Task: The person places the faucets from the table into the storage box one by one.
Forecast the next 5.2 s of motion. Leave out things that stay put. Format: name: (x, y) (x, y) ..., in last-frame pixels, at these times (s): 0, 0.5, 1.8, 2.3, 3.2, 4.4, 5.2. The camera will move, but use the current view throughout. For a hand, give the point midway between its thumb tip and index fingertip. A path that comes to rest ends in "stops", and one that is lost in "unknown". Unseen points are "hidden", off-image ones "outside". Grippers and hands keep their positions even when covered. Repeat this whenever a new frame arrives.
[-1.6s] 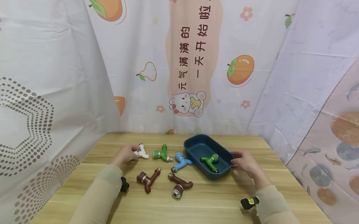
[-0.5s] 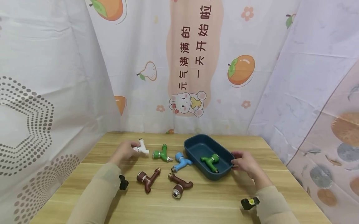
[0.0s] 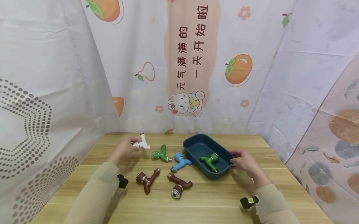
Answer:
white faucet: (143, 143) (146, 141) (159, 136) (166, 136) (178, 138) (198, 142) (209, 147)
left hand: (137, 147) (140, 144) (153, 140) (160, 139) (174, 141) (193, 144) (204, 148)

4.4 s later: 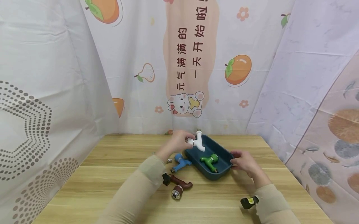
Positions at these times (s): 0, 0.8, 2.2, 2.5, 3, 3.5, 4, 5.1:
white faucet: (198, 142) (208, 147) (217, 158) (210, 164) (205, 157) stops
left hand: (193, 144) (204, 149) (213, 159) (214, 158) (213, 158) (212, 154) (206, 151) (185, 149)

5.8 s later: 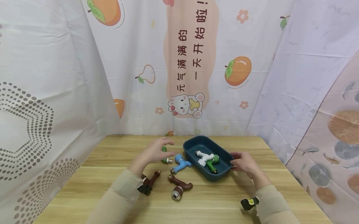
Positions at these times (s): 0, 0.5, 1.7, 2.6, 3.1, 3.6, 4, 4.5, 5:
brown faucet: (150, 182) (150, 182) (150, 182) (150, 182) (150, 182) (144, 184) (145, 185) (145, 183) (146, 175)
left hand: (173, 150) (164, 152) (149, 159) (145, 168) (144, 178) (141, 184) (141, 185) (141, 184) (141, 177)

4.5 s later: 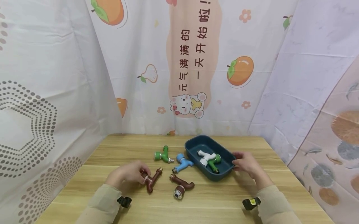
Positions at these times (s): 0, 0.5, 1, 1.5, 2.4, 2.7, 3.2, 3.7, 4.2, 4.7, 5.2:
brown faucet: (150, 180) (150, 173) (150, 167) (151, 162) (154, 157) (154, 156) (156, 154) (159, 153) (162, 153) (166, 152) (169, 152)
left hand: (143, 183) (143, 176) (144, 168) (145, 164) (148, 160) (148, 157) (150, 155) (153, 154) (156, 153) (160, 153) (164, 152)

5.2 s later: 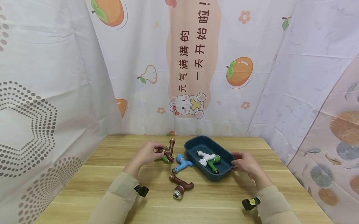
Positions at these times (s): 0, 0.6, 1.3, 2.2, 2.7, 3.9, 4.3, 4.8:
brown faucet: (168, 152) (173, 151) (178, 150) (184, 149) (186, 147) (201, 149) (206, 150) (210, 153)
left hand: (163, 153) (167, 152) (172, 151) (179, 149) (181, 147) (196, 149) (201, 150) (206, 153)

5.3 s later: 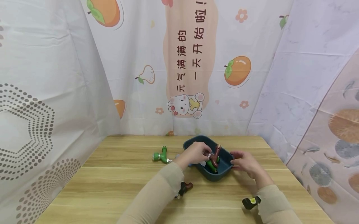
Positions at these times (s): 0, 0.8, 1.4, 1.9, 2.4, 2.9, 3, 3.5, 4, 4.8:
brown faucet: (214, 157) (215, 167) stops
left hand: (210, 157) (212, 160) (211, 159) (209, 157) (204, 155) (201, 153) (200, 152) (188, 146) (179, 144) (165, 138)

